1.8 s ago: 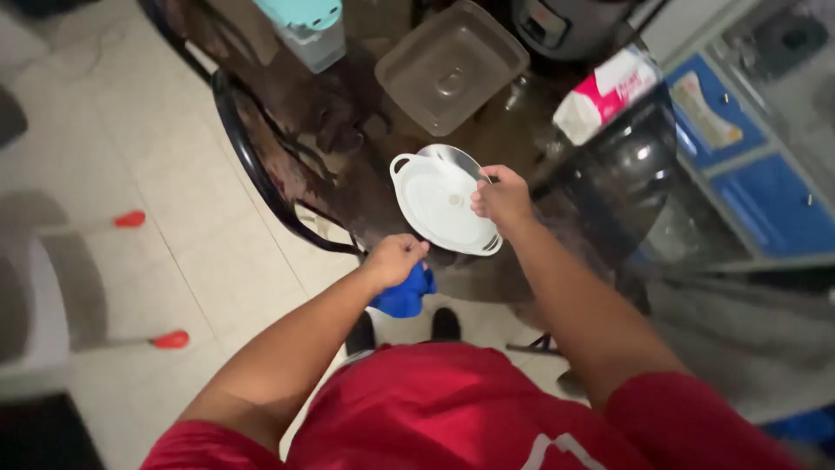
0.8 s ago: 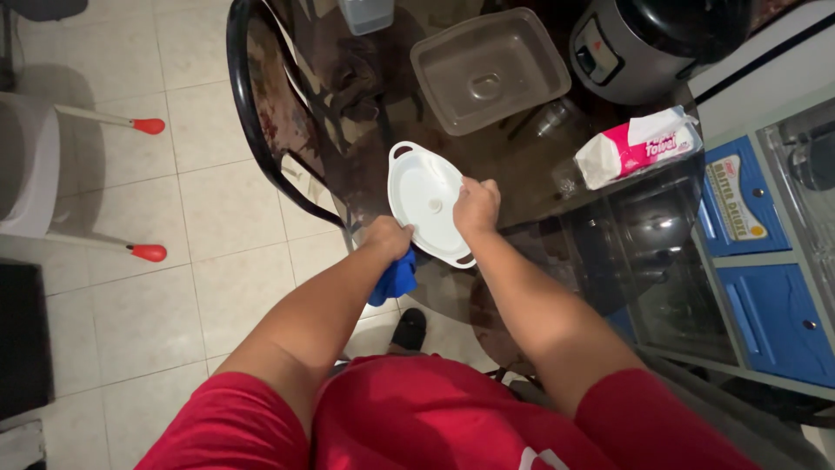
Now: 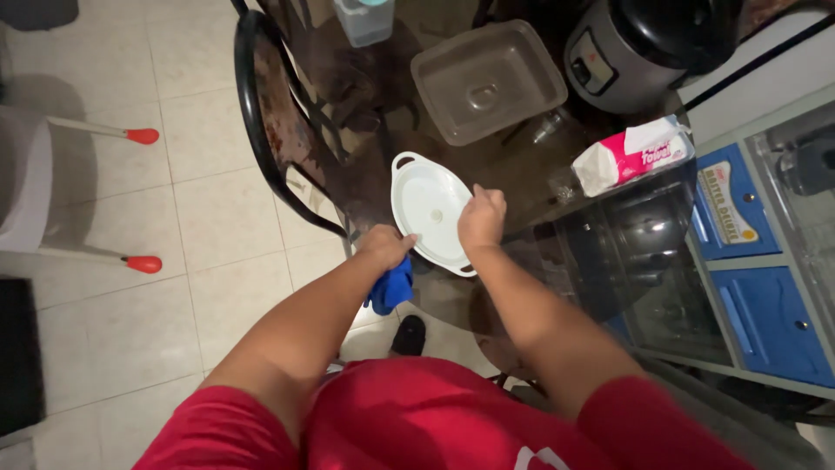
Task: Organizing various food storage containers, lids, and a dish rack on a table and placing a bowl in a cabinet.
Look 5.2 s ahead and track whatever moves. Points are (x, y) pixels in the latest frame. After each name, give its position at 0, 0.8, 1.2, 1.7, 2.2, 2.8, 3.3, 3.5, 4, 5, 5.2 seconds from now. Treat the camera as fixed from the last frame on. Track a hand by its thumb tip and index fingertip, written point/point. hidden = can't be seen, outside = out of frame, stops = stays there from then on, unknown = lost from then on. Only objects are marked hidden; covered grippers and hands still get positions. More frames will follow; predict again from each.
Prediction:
white oval casserole dish: (434, 214) (509, 198) stops
oval glass lid: (436, 214) (500, 141) stops
blue cloth: (390, 287) (152, 215) (89, 12) outside outside outside outside outside outside outside outside
left hand: (416, 236)/(401, 245) (97, 161)/(93, 135) (54, 15)/(65, 18) outside outside outside outside outside outside outside outside
right hand: (472, 199)/(475, 185) (138, 162)/(144, 154) outside outside outside outside outside outside outside outside outside

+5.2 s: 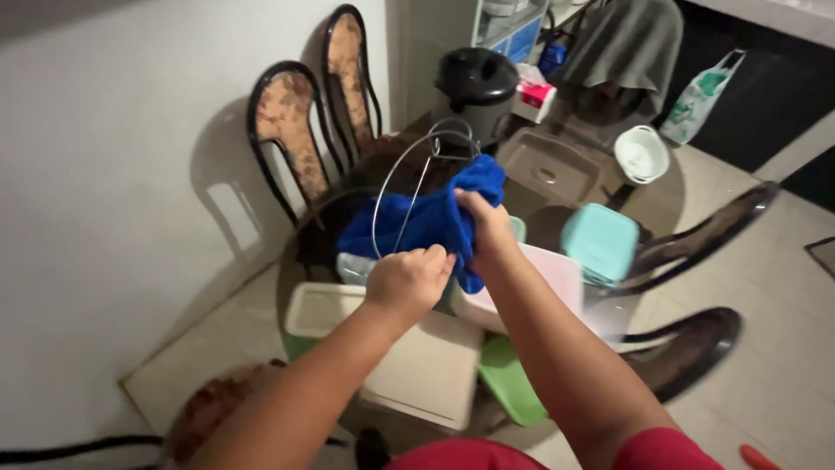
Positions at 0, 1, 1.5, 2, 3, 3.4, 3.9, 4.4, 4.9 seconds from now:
blue cloth: (431, 219) outside outside outside outside outside outside outside outside
oval metal wire rack: (420, 196) (539, 305) (526, 300) (663, 284) outside outside outside (819, 147) (747, 125)
left hand: (451, 256)/(434, 267) (550, 398)/(563, 442) (494, 381)/(501, 417) (698, 389)/(720, 412) outside outside outside outside outside
right hand: (456, 194)/(455, 191) (759, 336)/(670, 327) (651, 428)/(602, 431) outside/(832, 436) outside outside outside outside outside

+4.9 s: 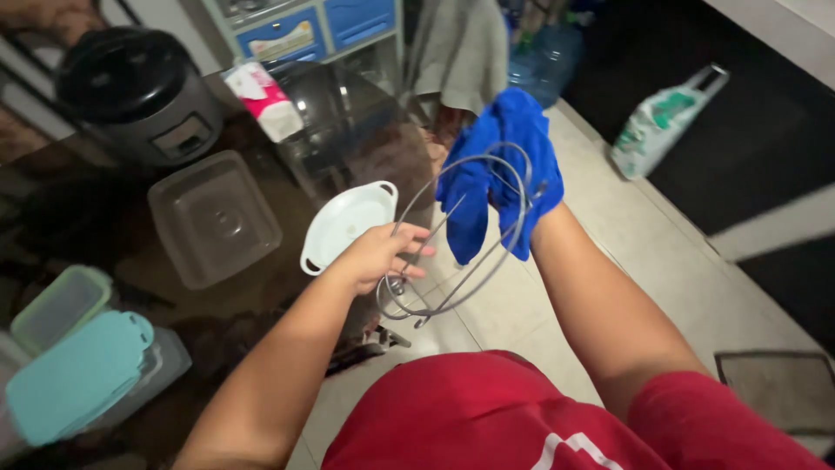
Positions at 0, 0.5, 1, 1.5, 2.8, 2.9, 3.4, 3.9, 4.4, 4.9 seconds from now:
white oval casserole dish: (347, 225) (347, 225) (347, 225) (384, 202) (414, 126) (411, 125) (402, 147) (396, 160) (391, 187) (384, 213)
oval glass lid: (348, 225) (348, 225) (348, 225) (348, 225) (413, 128) (411, 127) (402, 148) (397, 160) (393, 187) (384, 212)
blue cloth: (505, 170) (471, 89) (425, 120) (449, 95) stops
oval metal wire rack: (457, 235) (431, 101) (401, 61) (392, 42) (406, 121) (411, 126) (408, 147) (405, 154) (446, 123) (446, 123)
left hand: (411, 231)/(428, 235) (372, 168)/(383, 171) (350, 172)/(359, 174) (344, 166)/(353, 166) (365, 202)/(374, 203) (369, 199)/(378, 201) (361, 187)/(371, 203) (356, 187)/(354, 204) (379, 184)/(383, 195) (392, 218)/(392, 230)
right hand: (522, 113)/(508, 131) (453, 63)/(447, 64) (424, 103)/(420, 102) (437, 146)/(432, 149) (465, 81)/(464, 72) (463, 78)/(462, 70) (450, 86)/(453, 78) (441, 92)/(443, 83) (423, 108)/(421, 102) (401, 131)/(399, 129)

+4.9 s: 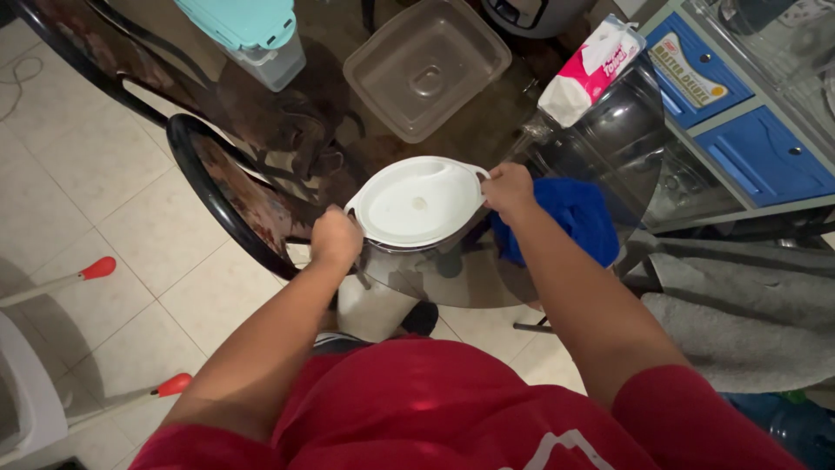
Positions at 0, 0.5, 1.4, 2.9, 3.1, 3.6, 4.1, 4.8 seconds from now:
white oval casserole dish: (417, 202) (414, 204) (413, 196) (133, 277) outside outside outside outside
oval glass lid: (419, 202) (413, 204) (414, 196) (78, 325) outside outside outside outside
oval metal wire rack: (415, 248) (415, 248) (412, 242) outside outside outside outside outside
left hand: (351, 215)/(342, 220) (348, 226)/(347, 226) (352, 200)/(339, 212) outside/(40, 303) outside outside outside outside
right hand: (480, 186)/(483, 182) (480, 182)/(483, 179) (477, 166)/(477, 172) (299, 156)/(291, 168) (150, 167)/(144, 175) outside outside outside

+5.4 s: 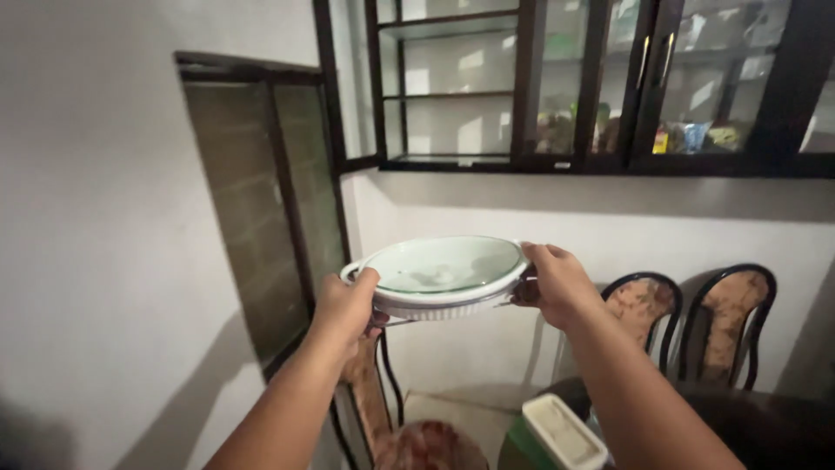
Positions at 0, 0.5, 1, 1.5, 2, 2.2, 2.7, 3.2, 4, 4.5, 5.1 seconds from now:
white oval casserole dish: (441, 275) (388, 145) (398, 192) (406, 222) (406, 206) (398, 184) (372, 115) (370, 85) (376, 94) (374, 96) (362, 70)
oval glass lid: (442, 266) (391, 146) (398, 193) (405, 222) (404, 205) (398, 183) (376, 114) (373, 80) (379, 88) (378, 91) (365, 65)
oval metal wire rack: (441, 309) (421, 218) (410, 258) (408, 282) (408, 267) (403, 245) (399, 165) (393, 114) (398, 121) (397, 124) (382, 111)
left hand: (374, 272)/(374, 284) (377, 189)/(376, 199) (384, 213)/(390, 228) (396, 242)/(404, 253) (395, 235)/(406, 241) (386, 216)/(395, 224) (361, 137)/(361, 148) (354, 83)/(353, 95) (364, 96)/(365, 103) (362, 101)/(364, 107) (362, 154)/(356, 152)
right hand: (529, 245)/(516, 253) (493, 180)/(489, 185) (489, 243)/(487, 247) (480, 270)/(479, 273) (478, 249)/(476, 253) (481, 225)/(480, 230) (451, 134)/(448, 140) (439, 86)/(437, 90) (443, 90)/(441, 100) (442, 97)/(441, 104) (388, 140)/(390, 128)

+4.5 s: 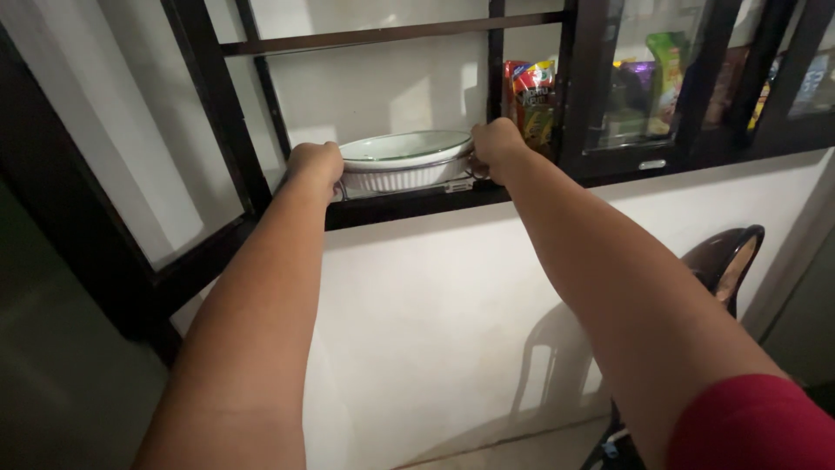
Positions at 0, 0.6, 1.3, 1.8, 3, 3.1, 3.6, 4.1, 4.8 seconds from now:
white oval casserole dish: (403, 163) (445, 136) stops
oval glass lid: (403, 148) (442, 118) stops
oval metal wire rack: (403, 185) (440, 148) stops
left hand: (331, 149)/(333, 157) (368, 269)/(352, 265) (336, 421)/(321, 419) (357, 442)/(345, 442) (378, 381)/(368, 382) (390, 330)/(379, 326) (386, 231)/(358, 162) (391, 128)/(380, 108) (388, 90)/(370, 24)
right hand: (474, 129)/(470, 139) (422, 238)/(421, 214) (405, 362)/(404, 342) (377, 380)/(378, 359) (433, 266)/(439, 228) (440, 229)/(448, 188) (463, 187)/(469, 147) (463, 99)/(468, 56) (478, 69)/(477, 17)

